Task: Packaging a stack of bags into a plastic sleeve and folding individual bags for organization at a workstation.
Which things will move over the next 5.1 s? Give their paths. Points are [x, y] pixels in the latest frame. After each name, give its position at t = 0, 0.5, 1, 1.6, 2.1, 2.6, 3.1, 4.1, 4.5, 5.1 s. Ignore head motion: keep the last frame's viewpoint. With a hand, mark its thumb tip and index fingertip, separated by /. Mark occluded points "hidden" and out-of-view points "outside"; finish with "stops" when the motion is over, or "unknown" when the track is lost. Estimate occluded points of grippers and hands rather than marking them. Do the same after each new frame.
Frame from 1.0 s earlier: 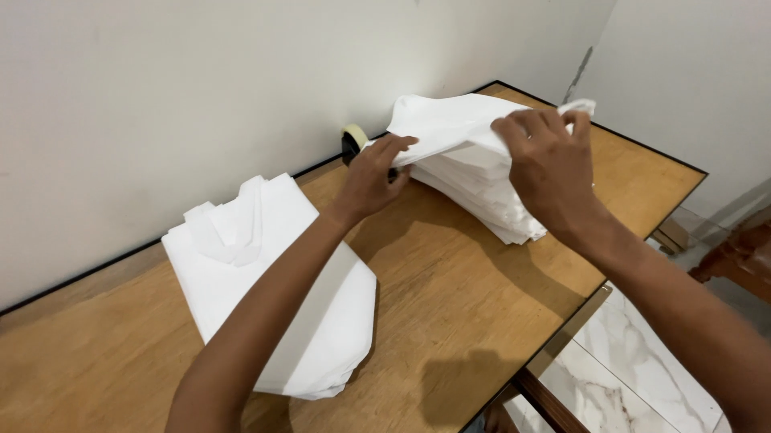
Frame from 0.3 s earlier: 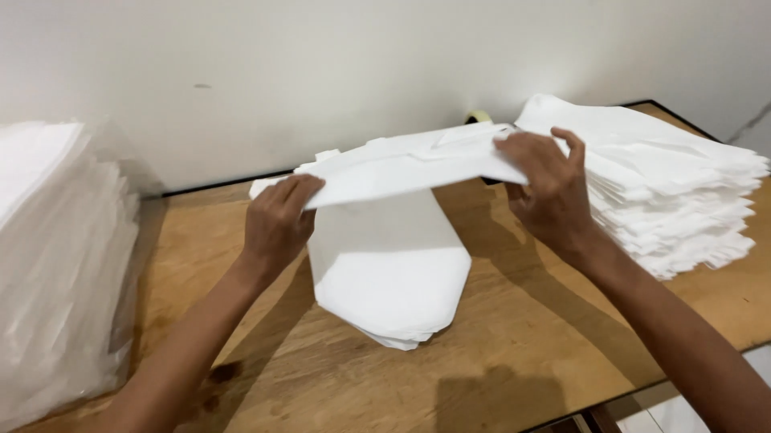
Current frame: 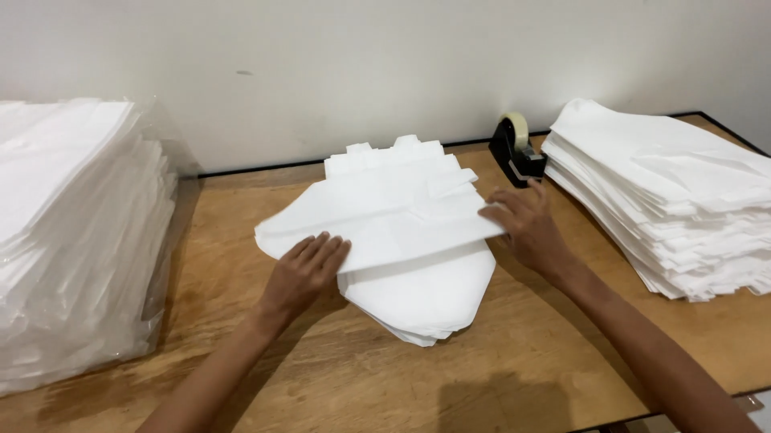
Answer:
white fabric tote bag: [383, 219] [398, 237] [392, 237] [401, 220] [405, 232] hidden hidden hidden hidden hidden
small stack of white tote bags: [412, 279] [412, 279] [412, 279] [412, 279] [412, 279] [393, 235] [393, 238] [392, 240] [395, 239] [396, 235]
left hand: [335, 261]/[346, 251] [307, 251]/[299, 226] [287, 247]/[288, 234] [386, 318]/[379, 306] [347, 293]/[348, 279] [355, 313]/[340, 253] [352, 301]/[334, 249] [366, 315]/[334, 244] [363, 301]/[329, 239] [347, 228]/[347, 236]
right hand: [494, 221]/[484, 214] [525, 226]/[508, 203] [495, 227]/[499, 225] [452, 113]/[461, 108] [448, 149]/[446, 153] [487, 295]/[472, 221] [468, 300]/[469, 223] [468, 312]/[468, 217] [458, 300]/[469, 207] [470, 220]/[470, 219]

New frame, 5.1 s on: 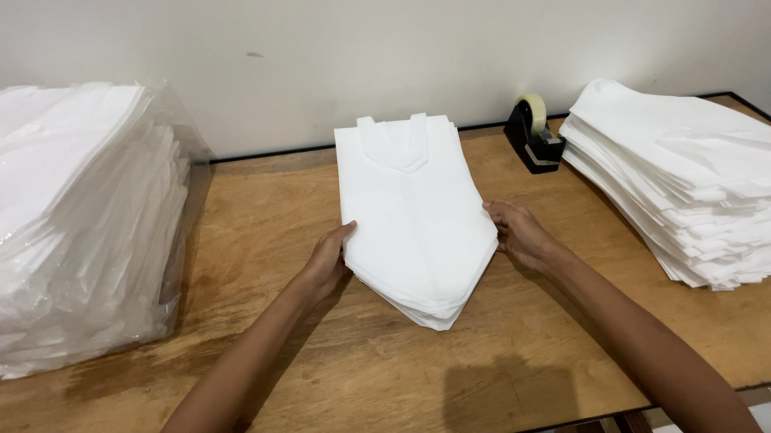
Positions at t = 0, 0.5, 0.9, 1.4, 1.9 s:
small stack of white tote bags: [414, 223] [411, 229] [427, 215] [497, 184] [490, 183]
left hand: [362, 215]/[361, 223] [365, 226]/[358, 228] [379, 216]/[357, 204] [452, 185]/[428, 181] [451, 188]/[423, 184]
right hand: [486, 207]/[485, 206] [450, 201]/[462, 214] [468, 191]/[469, 215] [540, 168]/[539, 185] [538, 168]/[540, 178]

